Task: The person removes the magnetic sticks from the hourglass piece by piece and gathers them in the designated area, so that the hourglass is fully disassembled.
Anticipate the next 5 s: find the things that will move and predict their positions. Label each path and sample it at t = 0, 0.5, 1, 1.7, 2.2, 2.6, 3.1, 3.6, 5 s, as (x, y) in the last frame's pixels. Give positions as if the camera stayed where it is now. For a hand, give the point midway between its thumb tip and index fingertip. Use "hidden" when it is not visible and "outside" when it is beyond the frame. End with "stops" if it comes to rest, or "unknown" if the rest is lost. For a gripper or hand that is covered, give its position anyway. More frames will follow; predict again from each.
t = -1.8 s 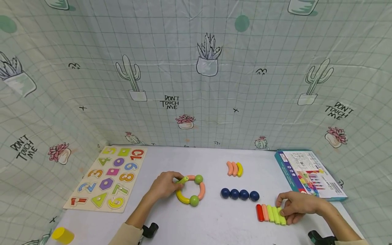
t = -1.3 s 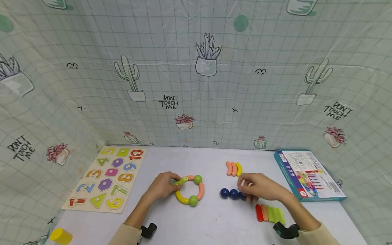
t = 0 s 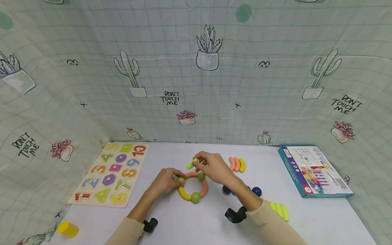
short lime-green magnetic stick: (192, 164) (256, 167) (294, 209) (287, 210) stops
green magnetic ball: (195, 197) (195, 197) (195, 197) (195, 197) (195, 197) (195, 197) (194, 197) (193, 204) (217, 185)
curved yellow magnetic stick: (183, 195) (183, 195) (183, 195) (183, 195) (183, 195) (183, 195) (186, 198) (182, 197) (176, 199)
left hand: (187, 181) (187, 180) (187, 181) (186, 181) (195, 175) (196, 185) (194, 199) (188, 199) (183, 201)
right hand: (196, 163) (254, 163) (290, 202) (275, 192) (208, 181) (204, 189) (205, 193) (195, 202) (218, 185)

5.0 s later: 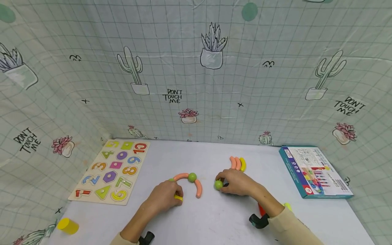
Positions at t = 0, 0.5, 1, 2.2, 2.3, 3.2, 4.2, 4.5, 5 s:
curved yellow magnetic stick: (178, 197) (178, 197) (176, 199) (174, 197) (177, 191) (251, 162) (260, 171) (260, 169) (250, 166)
green magnetic ball: (171, 180) (171, 180) (171, 185) (171, 184) (171, 183) (172, 184) (172, 184) (172, 185) (172, 189)
left hand: (184, 200) (184, 200) (181, 188) (175, 182) (175, 182) (176, 183) (176, 182) (176, 183) (177, 188)
right hand: (219, 184) (220, 185) (216, 178) (179, 197) (182, 192) (251, 159) (259, 167) (260, 166) (250, 163)

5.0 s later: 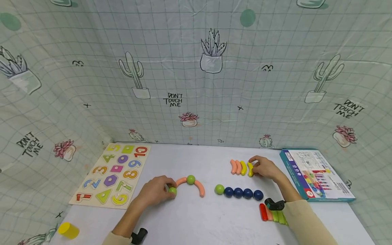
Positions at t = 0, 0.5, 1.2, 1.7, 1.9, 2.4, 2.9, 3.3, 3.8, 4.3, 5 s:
green magnetic ball: (172, 191) (174, 199) (184, 194) (185, 195) (186, 194) (199, 183) (207, 185) (209, 187) stops
curved pink magnetic stick: (181, 181) (180, 184) (178, 187) (177, 190) (178, 190) (177, 191) (177, 193) (177, 193) (177, 193) (178, 193) (174, 194)
green magnetic ball: (190, 180) (189, 180) (178, 174) (177, 175) (176, 176) (171, 176) (170, 179) (170, 179) (170, 179) (170, 180) (172, 184)
curved pink magnetic stick: (201, 188) (200, 185) (188, 168) (187, 169) (184, 168) (177, 168) (174, 170) stops
left hand: (178, 191) (180, 191) (182, 188) (181, 189) (183, 190) (182, 191) (182, 193) (182, 193) (182, 193) (182, 192) (175, 178)
right hand: (251, 166) (249, 164) (218, 169) (185, 194) (185, 194) (199, 183) (207, 185) (209, 186) (211, 187) (210, 186) (178, 195)

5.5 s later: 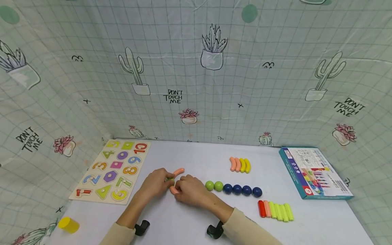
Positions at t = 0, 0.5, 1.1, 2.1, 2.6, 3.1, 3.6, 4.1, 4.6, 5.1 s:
curved pink magnetic stick: (174, 191) (174, 198) (196, 170) (257, 168) (254, 167) stops
green magnetic ball: (170, 181) (171, 183) (171, 183) (170, 183) (172, 184) (178, 191) (179, 191) (184, 194) stops
curved pink magnetic stick: (178, 171) (178, 172) (178, 172) (178, 172) (179, 173) (177, 177) (178, 178) (178, 184) stops
left hand: (177, 178) (177, 179) (177, 180) (177, 179) (178, 181) (181, 185) (180, 183) (182, 188) stops
right hand: (179, 192) (179, 198) (195, 169) (255, 162) (254, 162) (253, 160) (219, 164) (185, 192) stops

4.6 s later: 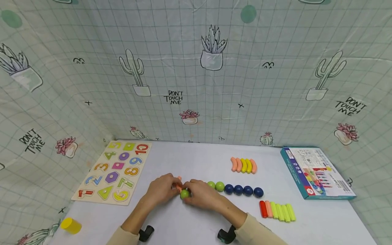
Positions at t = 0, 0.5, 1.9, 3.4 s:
green magnetic ball: (184, 195) (185, 195) (201, 185) (201, 185)
curved pink magnetic stick: (179, 184) (178, 184) (179, 182) (206, 162)
left hand: (182, 189) (182, 189) (178, 185) (207, 164)
right hand: (185, 193) (184, 193) (200, 184) (223, 172)

